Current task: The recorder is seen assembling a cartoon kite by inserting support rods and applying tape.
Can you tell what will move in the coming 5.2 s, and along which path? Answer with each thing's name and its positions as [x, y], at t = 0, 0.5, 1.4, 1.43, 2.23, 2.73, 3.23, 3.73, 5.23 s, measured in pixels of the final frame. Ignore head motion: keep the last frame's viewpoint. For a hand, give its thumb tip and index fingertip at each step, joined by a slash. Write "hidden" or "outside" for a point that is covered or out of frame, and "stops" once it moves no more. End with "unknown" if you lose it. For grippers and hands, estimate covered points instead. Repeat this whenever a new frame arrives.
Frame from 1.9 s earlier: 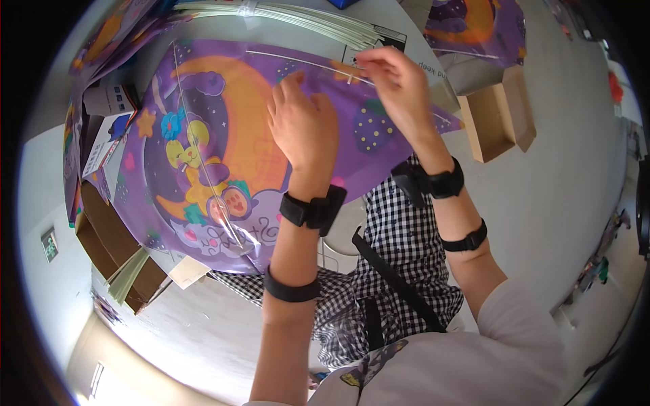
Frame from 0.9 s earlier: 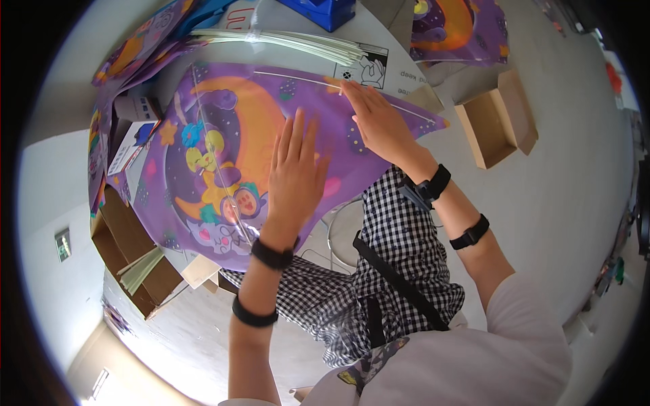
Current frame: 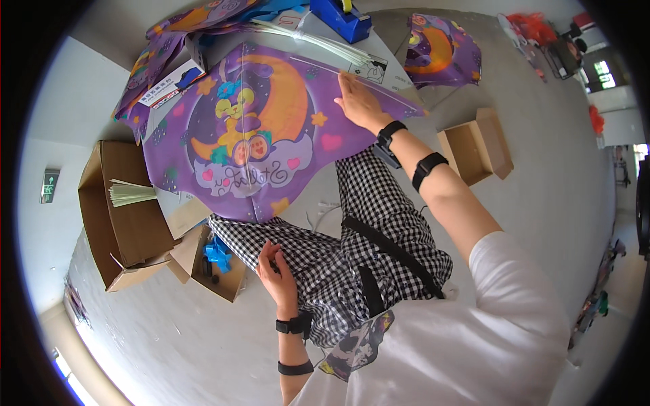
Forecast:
white support rod: hidden hidden hidden hidden hidden hidden hidden [328, 42] [311, 269]
left hand: [279, 254]/[271, 242] [276, 252]/[269, 241] [276, 252]/[270, 241] [277, 252]/[270, 241] [280, 251]/[275, 240] [280, 255]/[274, 244] [272, 252]/[263, 240] [249, 254]/[239, 242] [316, 262]/[325, 251]
right hand: [337, 96]/[342, 73] [334, 100]/[345, 76] [393, 117]/[410, 101] [397, 116]/[414, 102] [323, 90]/[330, 65] [363, 11]/[369, 17] [350, 48]/[354, 45] [366, 56]/[364, 57] [368, 260]/[361, 251]

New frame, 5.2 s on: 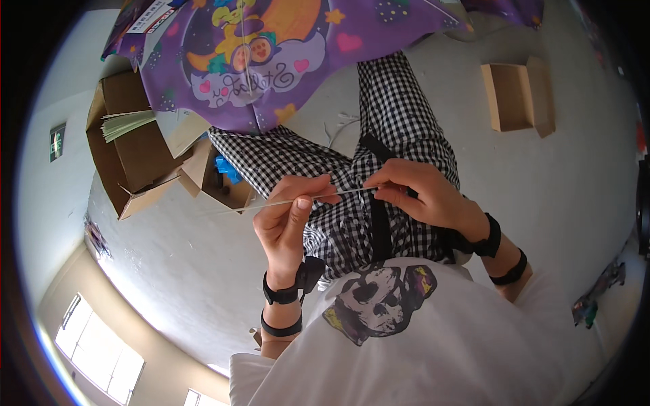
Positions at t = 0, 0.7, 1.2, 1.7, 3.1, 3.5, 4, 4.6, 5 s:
white support rod: [303, 199] [319, 200] [361, 92] [331, 71] outside outside [424, 27] [411, 28] [408, 25]
left hand: [306, 193]/[323, 178] [309, 205]/[324, 185] [315, 105]/[343, 103] [255, 142]/[245, 120] [171, 88]/[165, 76] [157, 19]/[157, 12] outside outside outside
right hand: [380, 195]/[373, 182] [394, 197]/[394, 183] [410, 158]/[408, 144] [420, 145]/[416, 133] outside [429, 8]/[427, 5] [453, 69]/[450, 62] [450, 65]/[448, 59] [448, 63]/[446, 57]

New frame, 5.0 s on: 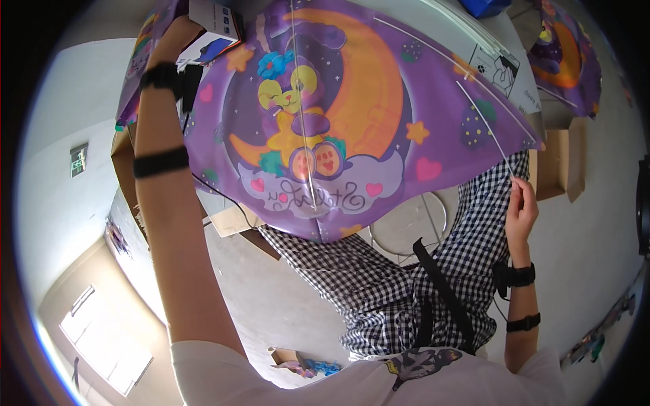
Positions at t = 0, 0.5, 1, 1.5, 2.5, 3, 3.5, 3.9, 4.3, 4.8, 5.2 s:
white support rod: [489, 128] [496, 126] [373, 233] [346, 308] [346, 317] [340, 329] [347, 336] [351, 337] [340, 325] [344, 326] [349, 325]
small white rod connector: hidden hidden [237, 274] [258, 317] [264, 326] [251, 329] [255, 333] [259, 336] [247, 324] [247, 318] [258, 326]
left hand: [209, 24]/[209, 26] [284, 104]/[277, 99] [237, 278]/[229, 262] [256, 321]/[249, 309] [265, 325]/[253, 322] [252, 329]/[240, 326] [256, 329]/[244, 332] [261, 333]/[250, 335] [251, 319]/[239, 322] [253, 326]/[242, 319] [258, 334]/[254, 325]
right hand: [517, 186]/[516, 178] [520, 188]/[519, 181] [461, 280]/[456, 276] [450, 299]/[442, 298] [458, 310]/[449, 308] [453, 322]/[445, 320] [464, 326]/[454, 328] [469, 328]/[459, 329] [447, 321]/[441, 318] [451, 321]/[448, 323] [460, 315]/[456, 318]

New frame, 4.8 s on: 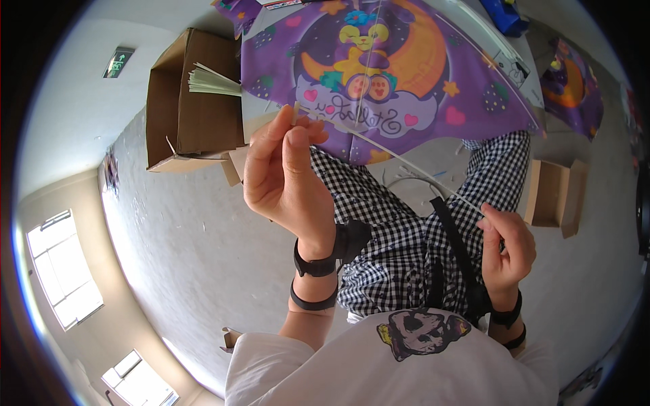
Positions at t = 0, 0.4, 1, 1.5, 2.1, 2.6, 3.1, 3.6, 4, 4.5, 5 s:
purple cartoon kite: [378, 66] [378, 66] [378, 66] [373, 68] [424, 86] [414, 83] stops
white support rod: [398, 157] [402, 159] [328, 136] [382, 119] [409, 86] [410, 81] [392, 51] [317, 43] [321, 40] [323, 42] [308, 68]
small white rod connector: [297, 112] [308, 119] [428, 171] [448, 137] [455, 105] [450, 100] [444, 66] hidden hidden hidden [337, 61]
thin pale spare rod: hidden hidden hidden hidden hidden hidden hidden [308, 36] [320, 29] [300, 35] [290, 49]
left hand: [295, 127]/[287, 115] [300, 133]/[301, 121] [412, 172]/[411, 160] [349, 115]/[328, 88] [402, 142]/[386, 111] [364, 121]/[347, 93] [355, 110]/[331, 85] [306, 69]/[301, 63] [302, 45]/[303, 41] [303, 57]/[300, 46] [312, 83]/[305, 76]
right hand: [488, 216]/[489, 205] [494, 215]/[496, 203] [436, 170]/[436, 144] [455, 134]/[454, 127] [459, 101]/[460, 99] [453, 97]/[455, 97] [444, 66]/[445, 63] [359, 56]/[364, 54] [367, 58]/[370, 56] [369, 58]/[372, 57] [340, 57]/[342, 54]

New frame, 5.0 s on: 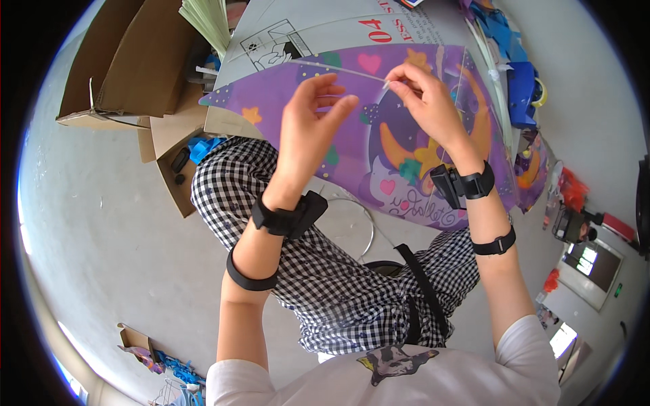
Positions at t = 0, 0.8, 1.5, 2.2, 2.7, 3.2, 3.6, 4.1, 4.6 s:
white support rod: [343, 69] [317, 72] [304, 65] [293, 69] [294, 70] [295, 71] [300, 69] stops
small white rod connector: [386, 85] [354, 68] [337, 64] [320, 66] stops
left hand: [355, 101]/[340, 81] [313, 68]/[321, 66] [328, 93]/[318, 88] [307, 106]/[291, 76] [306, 104]/[284, 70] stops
right hand: [395, 84]/[397, 81] [351, 75]/[354, 63] [335, 71]/[336, 59] [319, 74]/[319, 61] [320, 73]/[317, 61] [319, 75]/[317, 60] [320, 73]/[318, 60] stops

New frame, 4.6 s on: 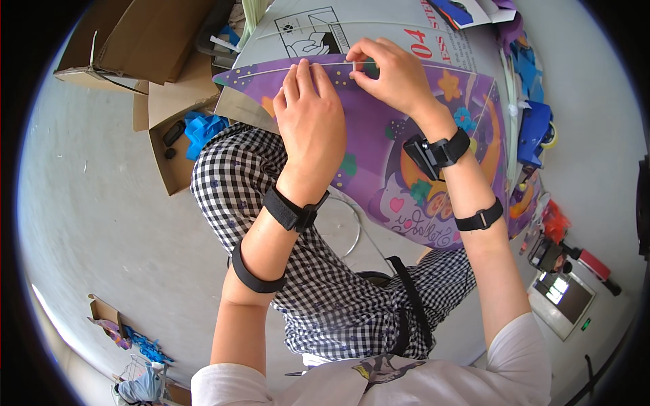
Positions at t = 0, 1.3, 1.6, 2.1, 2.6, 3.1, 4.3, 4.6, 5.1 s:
white support rod: [335, 63] [338, 64] [338, 63] [333, 65] [332, 65] [336, 64] [335, 63] [356, 55] [356, 55]
right hand: [357, 69]/[357, 59] [365, 76]/[370, 60] [366, 73]/[372, 59] [365, 72]/[372, 60] [366, 71]/[373, 62] [367, 73]/[374, 63] [372, 73]/[376, 56] [430, 101]/[441, 84] [547, 153]/[539, 151]

